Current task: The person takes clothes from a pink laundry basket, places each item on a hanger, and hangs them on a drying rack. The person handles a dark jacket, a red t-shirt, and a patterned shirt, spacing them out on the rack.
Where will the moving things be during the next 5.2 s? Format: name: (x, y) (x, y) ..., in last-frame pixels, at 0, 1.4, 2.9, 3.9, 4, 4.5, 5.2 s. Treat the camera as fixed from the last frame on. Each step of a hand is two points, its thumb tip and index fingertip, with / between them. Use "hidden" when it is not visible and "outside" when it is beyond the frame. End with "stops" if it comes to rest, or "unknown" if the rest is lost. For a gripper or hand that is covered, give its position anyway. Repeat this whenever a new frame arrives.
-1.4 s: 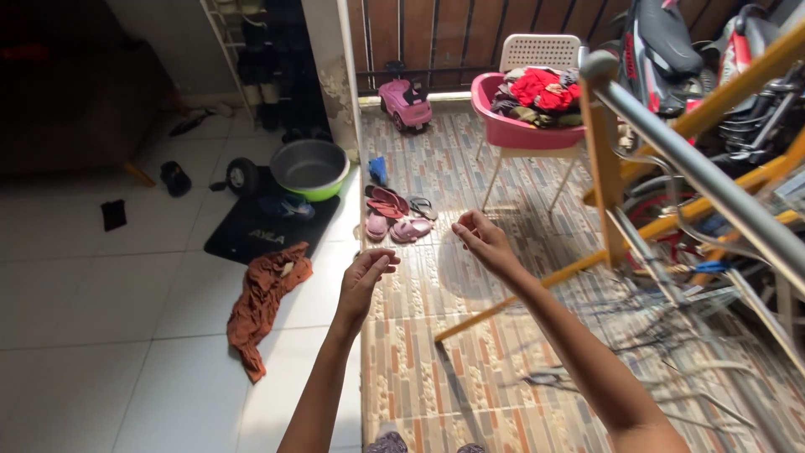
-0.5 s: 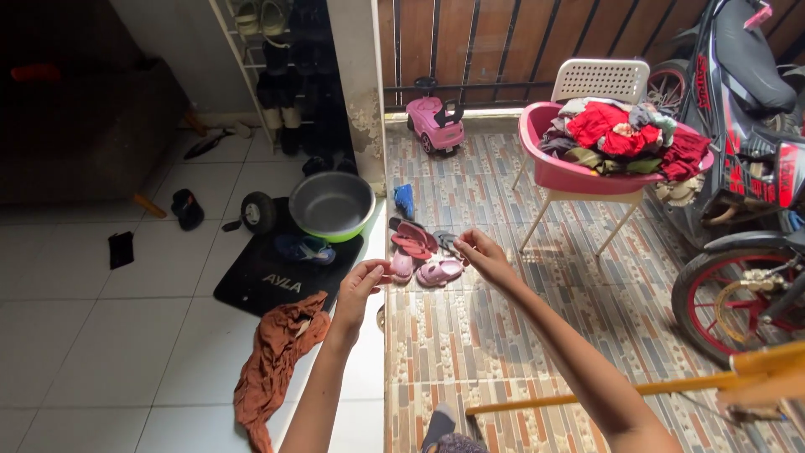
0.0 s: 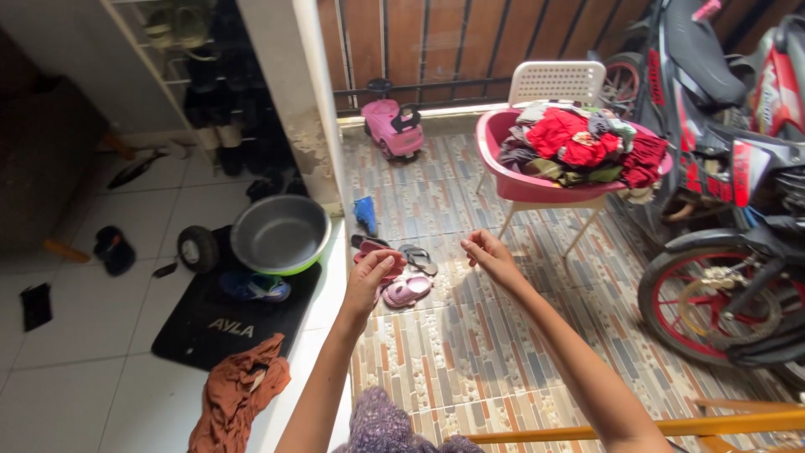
red printed t-shirt: (569, 138) (569, 138) (566, 150) (572, 130) (573, 118) (557, 102) (557, 74)
left hand: (391, 256)/(398, 251) (513, 119)/(518, 122) (564, 134)/(560, 133) (561, 97)/(563, 96) (566, 84)/(563, 85) (544, 64)/(552, 57) (555, 26)/(567, 22)
right hand: (462, 241)/(463, 245) (560, 136)/(560, 139) (596, 130)/(608, 119) (619, 124)/(629, 120) (617, 125)/(627, 121) (613, 116)/(622, 111) (594, 85)/(591, 80)

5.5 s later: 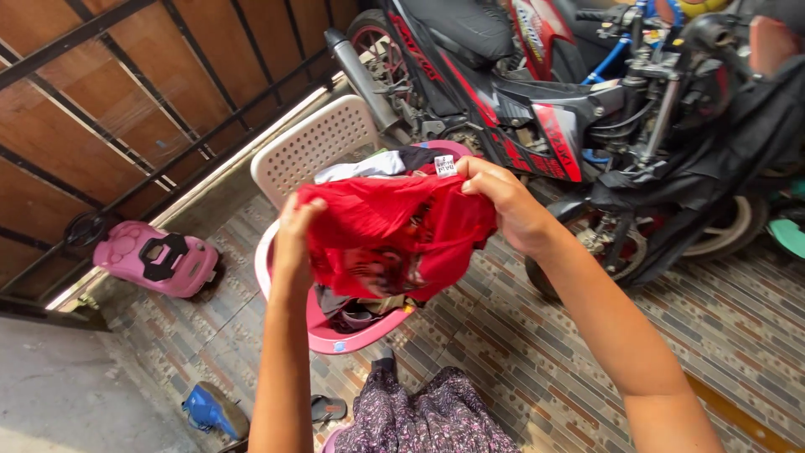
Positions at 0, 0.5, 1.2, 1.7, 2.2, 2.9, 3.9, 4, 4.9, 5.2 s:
red printed t-shirt: (392, 233) (579, 279) outside (611, 395) (774, 352) outside outside outside outside outside
left hand: (324, 202)/(323, 194) (543, 241)/(547, 216) outside (591, 291)/(589, 282) (726, 349)/(734, 327) outside outside outside outside outside
right hand: (467, 196)/(451, 189) (602, 247)/(585, 224) outside (700, 334)/(695, 319) outside outside outside outside outside outside

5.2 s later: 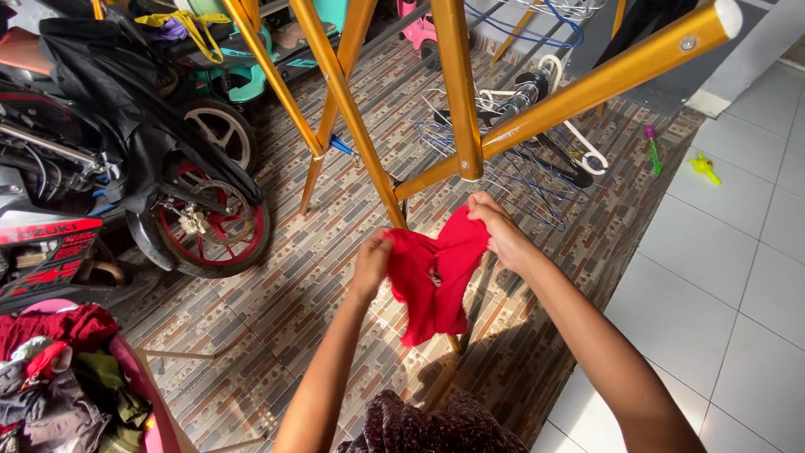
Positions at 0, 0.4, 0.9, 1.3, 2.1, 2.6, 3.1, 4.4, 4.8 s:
red printed t-shirt: (434, 273) (433, 252) (449, 275) (418, 286) (421, 270) (412, 265) (412, 265) (430, 234) (426, 211)
thin white wire hanger: hidden hidden hidden hidden hidden (542, 186) (536, 265) (492, 209) (506, 205)
left hand: (394, 241)/(405, 240) (397, 256)/(380, 229) (392, 244)/(393, 255) (407, 243)/(407, 247) (406, 228)/(406, 232) (403, 233)/(402, 233) (402, 232)/(401, 228) (432, 231)/(418, 210) (406, 207)/(403, 202)
right hand: (463, 213)/(469, 208) (511, 211)/(510, 199) (493, 239)/(494, 230) (493, 217)/(503, 210) (493, 163)/(498, 164) (537, 177)/(539, 199) (533, 232)/(531, 245) (495, 182)/(496, 200) (514, 175)/(513, 193)

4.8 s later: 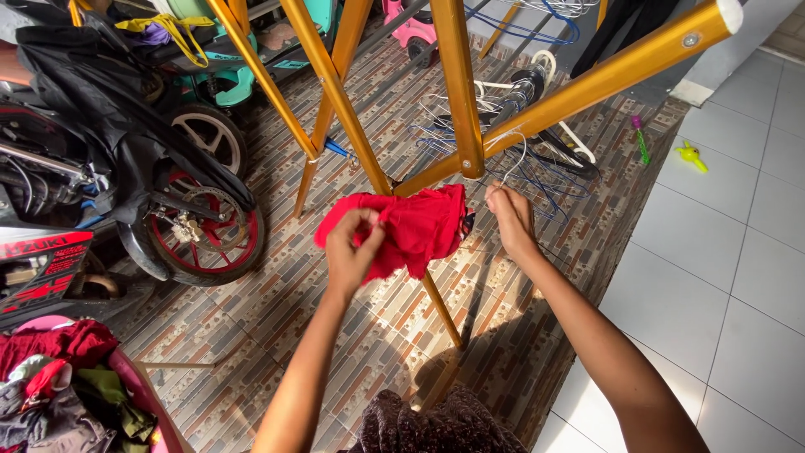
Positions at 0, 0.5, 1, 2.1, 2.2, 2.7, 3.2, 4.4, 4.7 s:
red printed t-shirt: (402, 230) (373, 265) (376, 230) (399, 227) (400, 236) (398, 279) (388, 282) (400, 278) (377, 255)
thin white wire hanger: (484, 220) (451, 260) (433, 247) (459, 206) (460, 206) (465, 219) (451, 221) (418, 241) (413, 235)
left hand: (382, 227)/(378, 221) (391, 172)/(396, 171) (380, 160)/(383, 161) (390, 238)/(370, 226) (379, 231)/(371, 231) (367, 228)/(379, 225) (386, 246)/(390, 244) (388, 224)/(398, 241) (378, 218)/(390, 221)
right hand: (491, 190)/(491, 208) (434, 240)/(437, 252) (422, 230)/(439, 250) (452, 195)/(473, 217) (447, 195)/(468, 219) (463, 179)/(486, 216) (456, 189)/(482, 218) (431, 222)/(447, 250) (435, 230)/(453, 256)

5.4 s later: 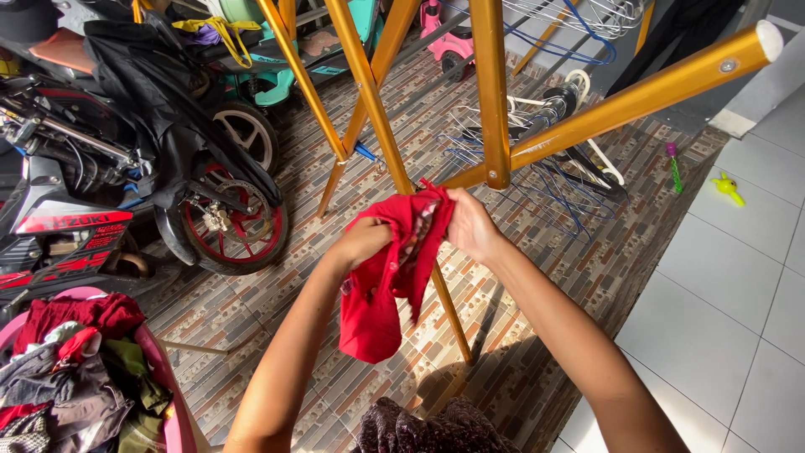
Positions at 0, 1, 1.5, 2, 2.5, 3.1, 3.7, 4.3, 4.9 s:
red printed t-shirt: (392, 264) (397, 247) (395, 243) (349, 273) (387, 277) (380, 248) (373, 237) (370, 205) (358, 199)
thin white wire hanger: hidden (336, 257) (325, 250) (342, 242) (406, 214) (426, 213) (394, 183) (379, 165) (371, 155)
left hand: (402, 237)/(406, 245) (292, 249)/(305, 241) (257, 224)/(258, 219) (347, 200)/(360, 204) (311, 207)/(300, 199) (277, 191)/(282, 223) (295, 191)/(282, 189) (351, 246)/(343, 253) (336, 264)/(329, 254)
right hand: (445, 186)/(425, 196) (421, 150)/(422, 151) (467, 156)/(463, 156) (382, 256)/(378, 215) (400, 161)/(403, 175) (430, 180)/(434, 210) (417, 156)/(415, 179) (376, 104)/(382, 125) (382, 67)/(381, 101)

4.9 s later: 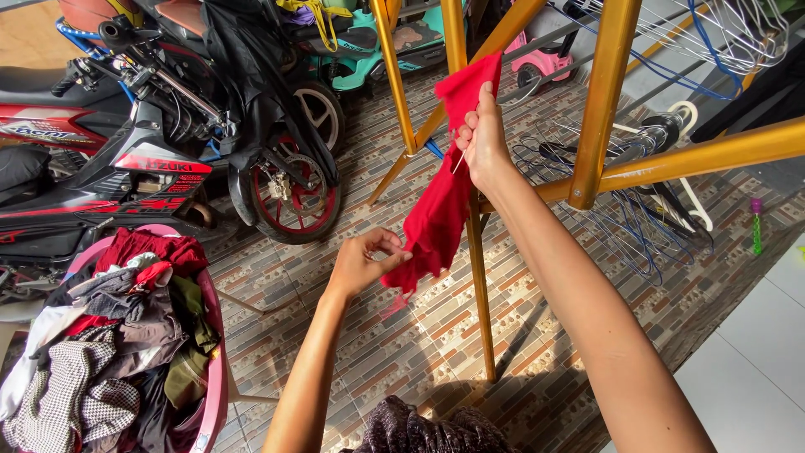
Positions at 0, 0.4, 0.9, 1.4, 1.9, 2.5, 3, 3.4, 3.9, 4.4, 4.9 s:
red printed t-shirt: (440, 201) (447, 208) (404, 227) (436, 237) (443, 253) (478, 246) (464, 252) (484, 270) (488, 339) (582, 397) outside
thin white wire hanger: (460, 161) (462, 157) (464, 160) (438, 180) (445, 197) (494, 199) (495, 213) (495, 225) (530, 304) (595, 342) (794, 426)
left hand: (405, 259)/(400, 248) (412, 259)/(405, 259) (337, 237)/(337, 241) (413, 237)/(413, 214) (442, 238)/(440, 234) (365, 212)/(365, 208) (370, 198)/(375, 208) (428, 231)/(424, 213) (483, 294)/(488, 290) (565, 333)/(562, 334) (739, 405)/(739, 402)
right hand: (493, 78)/(482, 111) (491, 76)/(473, 96) (498, 93)/(484, 123) (445, 119)/(442, 152) (440, 164)/(446, 191) (513, 148)/(509, 182) (524, 176)/(517, 190) (520, 186)/(513, 207) (545, 276)/(537, 294) outside/(745, 452) outside

